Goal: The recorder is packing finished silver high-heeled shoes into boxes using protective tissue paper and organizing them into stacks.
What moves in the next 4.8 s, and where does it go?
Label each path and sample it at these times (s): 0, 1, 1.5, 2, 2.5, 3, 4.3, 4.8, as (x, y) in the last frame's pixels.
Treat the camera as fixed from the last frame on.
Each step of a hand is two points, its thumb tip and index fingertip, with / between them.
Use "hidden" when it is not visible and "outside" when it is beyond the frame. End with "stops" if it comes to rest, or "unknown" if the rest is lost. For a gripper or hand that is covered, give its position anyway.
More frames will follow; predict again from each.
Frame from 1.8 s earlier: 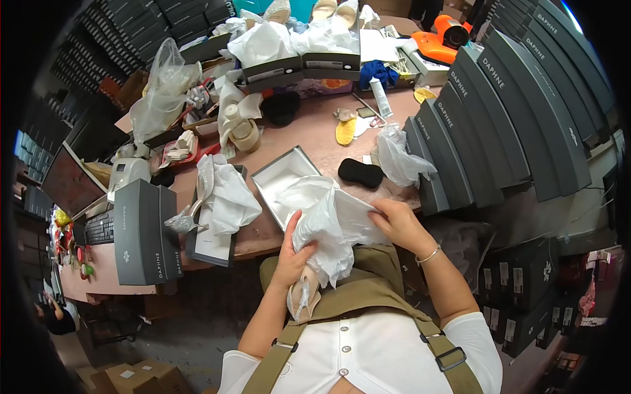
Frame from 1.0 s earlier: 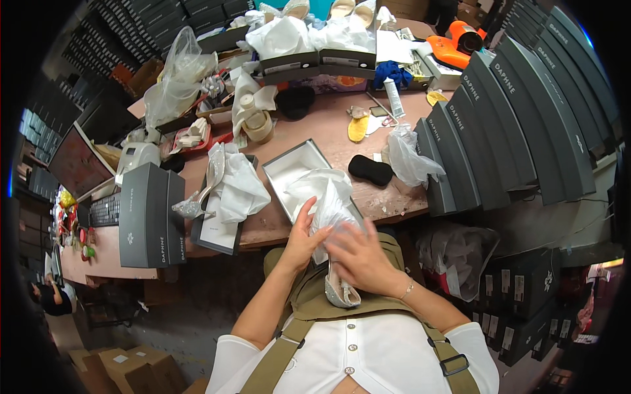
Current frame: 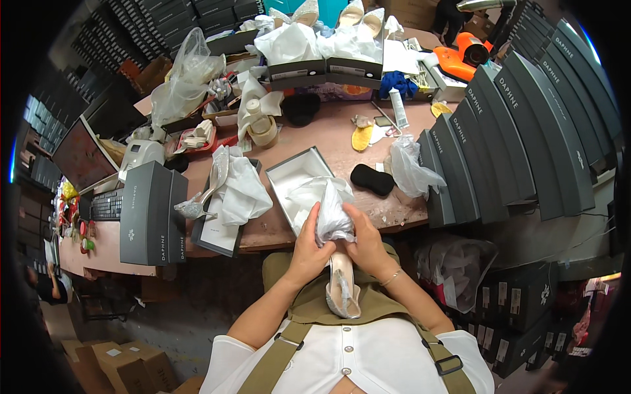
silver high-heeled shoe: (338, 254) (345, 256) (341, 254) (305, 194) (304, 179) stops
thin translucent wrapping sheet: (333, 214) (346, 211) (344, 213) (296, 160) (306, 162) stops
thin translucent wrapping sheet: (411, 168) (411, 168) (411, 168) (408, 163) (356, 214) (323, 236) (319, 242) (299, 235)
left hand: (330, 239)/(319, 203) (343, 231)/(334, 201) (345, 227)/(336, 198) (295, 183)/(270, 156) (322, 210)/(330, 191) (268, 240)/(267, 234) (244, 249)/(248, 246) (221, 244)/(232, 220)
right hand: (347, 236)/(347, 205) (360, 236)/(359, 208) (363, 241)/(355, 215) (408, 173)/(415, 154) (380, 192)/(371, 194) (386, 205)/(380, 197) (395, 209)/(391, 205) (402, 235)/(399, 224)

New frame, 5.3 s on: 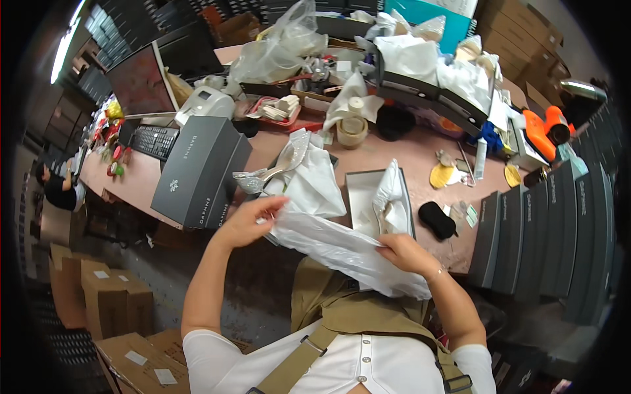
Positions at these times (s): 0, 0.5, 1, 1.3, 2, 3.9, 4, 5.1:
silver high-heeled shoe: (276, 167) (294, 189) (274, 243) (351, 318) (365, 327) (334, 272) (335, 271) (340, 309)
thin translucent wrapping sheet: (340, 248) (364, 228) (378, 210) (354, 248) (372, 258) (382, 243) (379, 237) (381, 299)
left hand: (272, 224)/(285, 202) (287, 176)/(280, 173) (269, 246)/(282, 236) (350, 278)/(373, 284) (370, 274)/(373, 261) (360, 266)/(371, 251) (359, 266)/(368, 250) (364, 301)/(374, 270)
right hand: (381, 250)/(381, 246) (403, 248)/(398, 235) (405, 237)/(399, 217) (384, 292)/(372, 270) (406, 297)/(398, 281) (379, 222)/(375, 211) (380, 226)/(375, 213) (413, 272)/(408, 269)

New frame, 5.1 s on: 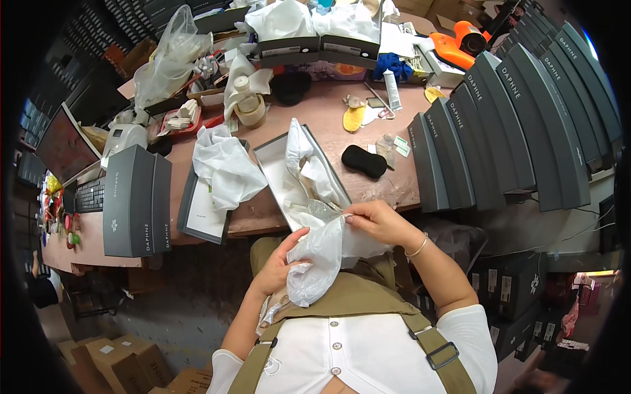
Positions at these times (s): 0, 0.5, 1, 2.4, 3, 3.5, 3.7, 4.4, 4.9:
silver high-heeled shoe: (299, 165) (299, 165) (299, 165) (299, 165) (299, 165) (299, 165) (299, 165) (299, 165) (274, 172)
silver high-heeled shoe: (294, 281) (270, 242) (203, 232) (310, 248) (308, 239) (295, 246) (296, 263) (228, 181) (230, 182)
thin translucent wrapping sheet: (323, 256) (306, 204) (258, 181) (298, 214) (292, 200) (288, 198) (311, 227) hidden hidden
left hand: (311, 264)/(310, 231) (275, 216)/(270, 194) (214, 206)/(232, 177) (295, 230)/(282, 193) (298, 219)/(280, 195) (297, 210)/(292, 189) (313, 232)/(312, 205) (208, 200)/(198, 184) (221, 196)/(227, 181)
right hand: (350, 218)/(345, 218) (331, 194)/(341, 192) (287, 190)/(291, 189) (314, 240)/(310, 218) (312, 223)/(307, 192) (312, 221)/(311, 182) (309, 204)/(304, 190) (326, 216)/(327, 203) (313, 213)/(292, 206)

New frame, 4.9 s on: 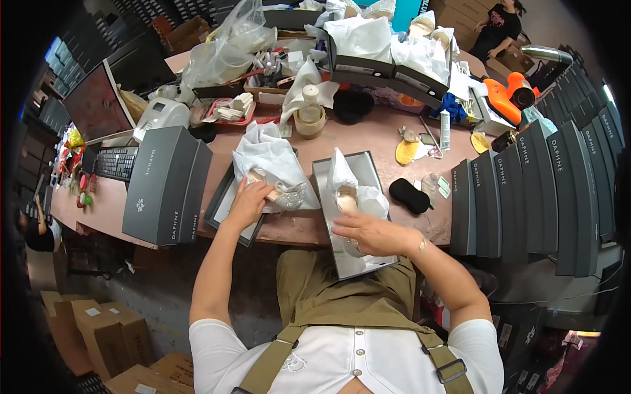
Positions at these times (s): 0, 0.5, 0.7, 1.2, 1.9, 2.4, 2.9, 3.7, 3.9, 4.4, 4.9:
silver high-heeled shoe: (346, 200) (343, 200) (362, 195) (410, 208) (384, 244) (382, 242) (447, 203) stops
silver high-heeled shoe: (273, 187) (269, 182) (277, 182) (273, 174) (338, 243) (336, 245) (350, 236) (366, 229) (374, 225) (346, 253) (362, 258)
thin translucent wrapping sheet: (341, 172) (341, 175) (363, 163) (369, 210) (375, 292) (380, 292) (446, 227) stops
thin translucent wrapping sheet: hidden hidden hidden hidden (329, 293) (333, 295) (345, 250) (358, 189) (337, 177) (332, 197) (328, 218)
white fabric shoe bag: (271, 163) (271, 163) (271, 163) (271, 163) (271, 163) (271, 163) (271, 163) (271, 165) (280, 132) (296, 187) (324, 176)
left hand: (261, 199)/(270, 186) (263, 201)/(269, 179) (267, 195)/(272, 174) (269, 204)/(284, 196) (335, 256)/(350, 256) (329, 227)/(352, 246) (334, 263)/(337, 251) (253, 115)/(252, 122) (256, 112)/(246, 125) (273, 237)/(262, 232) (304, 186)/(299, 169)
right hand: (357, 239)/(338, 228) (352, 222)/(344, 216) (359, 213)/(350, 208) (388, 226)/(375, 205) (392, 241)/(367, 236) (393, 221)/(368, 224) (435, 183)/(446, 177) (404, 280)/(383, 244) (438, 275)/(397, 239) (395, 279)/(360, 253) (424, 307)/(385, 274)

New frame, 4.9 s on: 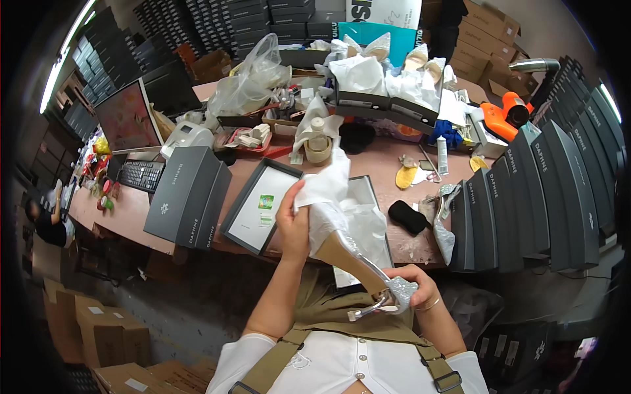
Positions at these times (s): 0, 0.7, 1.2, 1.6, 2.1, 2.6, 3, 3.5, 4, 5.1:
silver high-heeled shoe: (443, 222) (443, 222) (443, 222) (443, 222) (443, 222) (443, 222) (441, 217) (440, 211) (404, 203) (425, 250)
silver high-heeled shoe: (355, 261) (373, 232) (381, 247) (374, 235) hidden hidden hidden hidden hidden hidden
thin translucent wrapping sheet: (445, 244) (445, 244) (445, 244) (445, 244) (445, 244) (445, 244) hidden hidden hidden (413, 204)
white fabric shoe bag: (325, 192) (338, 198) (347, 199) (372, 228) (312, 199) (408, 241) (449, 223) (385, 236) stops
white fabric shoe bag: (365, 229) (365, 229) (365, 229) (365, 229) (365, 229) (365, 229) (357, 223) (335, 170) (377, 163) (337, 118)
left hand: (308, 199)/(304, 185) (299, 208)/(306, 192) (354, 249)/(365, 228) (379, 302)/(395, 291) (284, 235)/(283, 223) (357, 275)/(372, 229) (320, 189)/(323, 191) (269, 173)/(269, 173) (361, 240)/(360, 213) (302, 135)/(299, 117)
right hand: (412, 306)/(377, 277) (407, 253)/(379, 242) (398, 254)/(377, 237) (360, 245)/(362, 222) (325, 292)/(314, 273) (394, 268)/(380, 259) (411, 261)/(401, 245) (420, 233)/(436, 216) (409, 256)/(415, 240) (486, 285)/(435, 269)

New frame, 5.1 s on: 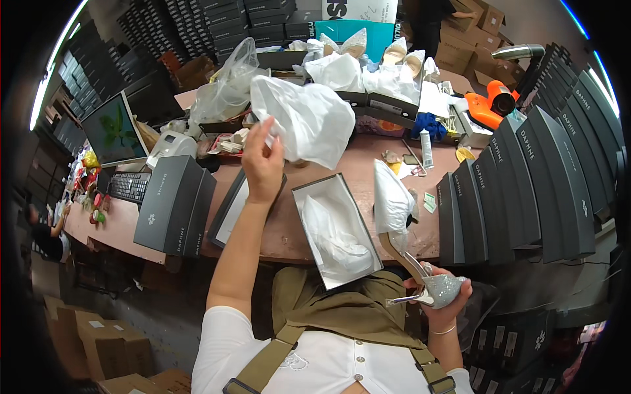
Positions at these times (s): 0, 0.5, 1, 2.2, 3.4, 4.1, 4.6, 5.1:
white fabric shoe bag: (306, 120) (383, 206) (416, 224) (383, 257) (329, 224) (329, 231) stops
left hand: (275, 139)/(271, 121) (340, 208)/(355, 194) (399, 297)/(422, 286) (392, 236)/(384, 202) (332, 253)/(333, 242) (321, 242)/(321, 231) (324, 228)/(321, 228) (315, 225)/(321, 212)
right hand: (474, 279)/(420, 265) (450, 249)/(427, 241) (392, 268)/(407, 245) (413, 235)/(389, 220) (328, 214)/(347, 179) (335, 213)/(333, 195) (337, 205)/(329, 182) (339, 208)/(334, 190)

